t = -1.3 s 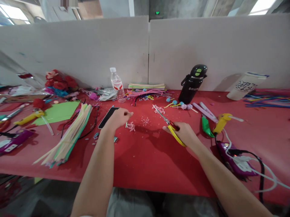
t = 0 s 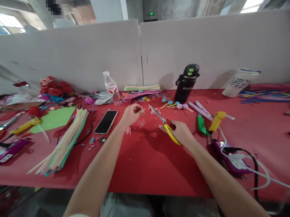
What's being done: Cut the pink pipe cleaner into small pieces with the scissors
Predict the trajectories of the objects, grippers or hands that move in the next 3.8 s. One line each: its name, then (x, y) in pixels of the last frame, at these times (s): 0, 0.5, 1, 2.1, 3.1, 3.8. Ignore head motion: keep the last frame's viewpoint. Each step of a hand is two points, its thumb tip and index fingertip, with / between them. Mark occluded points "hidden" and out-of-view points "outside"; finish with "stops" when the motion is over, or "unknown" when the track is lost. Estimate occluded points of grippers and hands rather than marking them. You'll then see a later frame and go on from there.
yellow and red handled scissors: (165, 122) (162, 125) (162, 126) stops
short pink pipe cleaner piece: (143, 110) (138, 114) stops
left hand: (144, 111)/(143, 111) (138, 115)/(139, 117) (138, 114)/(139, 117) (138, 115)/(139, 118) (138, 116)/(138, 120) (138, 117)/(138, 121)
right hand: (163, 128)/(174, 131) (160, 132)/(171, 133) (159, 133)/(170, 134) stops

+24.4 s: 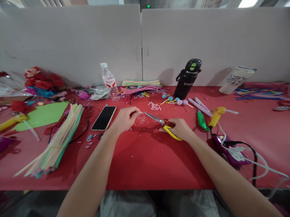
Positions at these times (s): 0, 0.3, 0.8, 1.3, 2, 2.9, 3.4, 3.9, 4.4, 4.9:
yellow and red handled scissors: (164, 122) (164, 122) (164, 121) (164, 121) (173, 111) (165, 118) (163, 122) stops
short pink pipe cleaner piece: (142, 113) (142, 113) (141, 113) (127, 121) hidden hidden hidden hidden hidden hidden
short pink pipe cleaner piece: hidden hidden hidden hidden (155, 106) (144, 111) stops
left hand: (141, 113)/(140, 116) (141, 113)/(140, 115) (139, 113)/(139, 117) (128, 118)/(124, 121) (154, 109)/(155, 108) (144, 113)/(144, 113) (140, 110)/(140, 113) stops
right hand: (162, 130)/(173, 129) (162, 130)/(172, 129) (162, 129)/(172, 128) (162, 128)/(173, 128) (170, 116)/(179, 120) (163, 126)/(172, 126) (161, 129)/(170, 128) stops

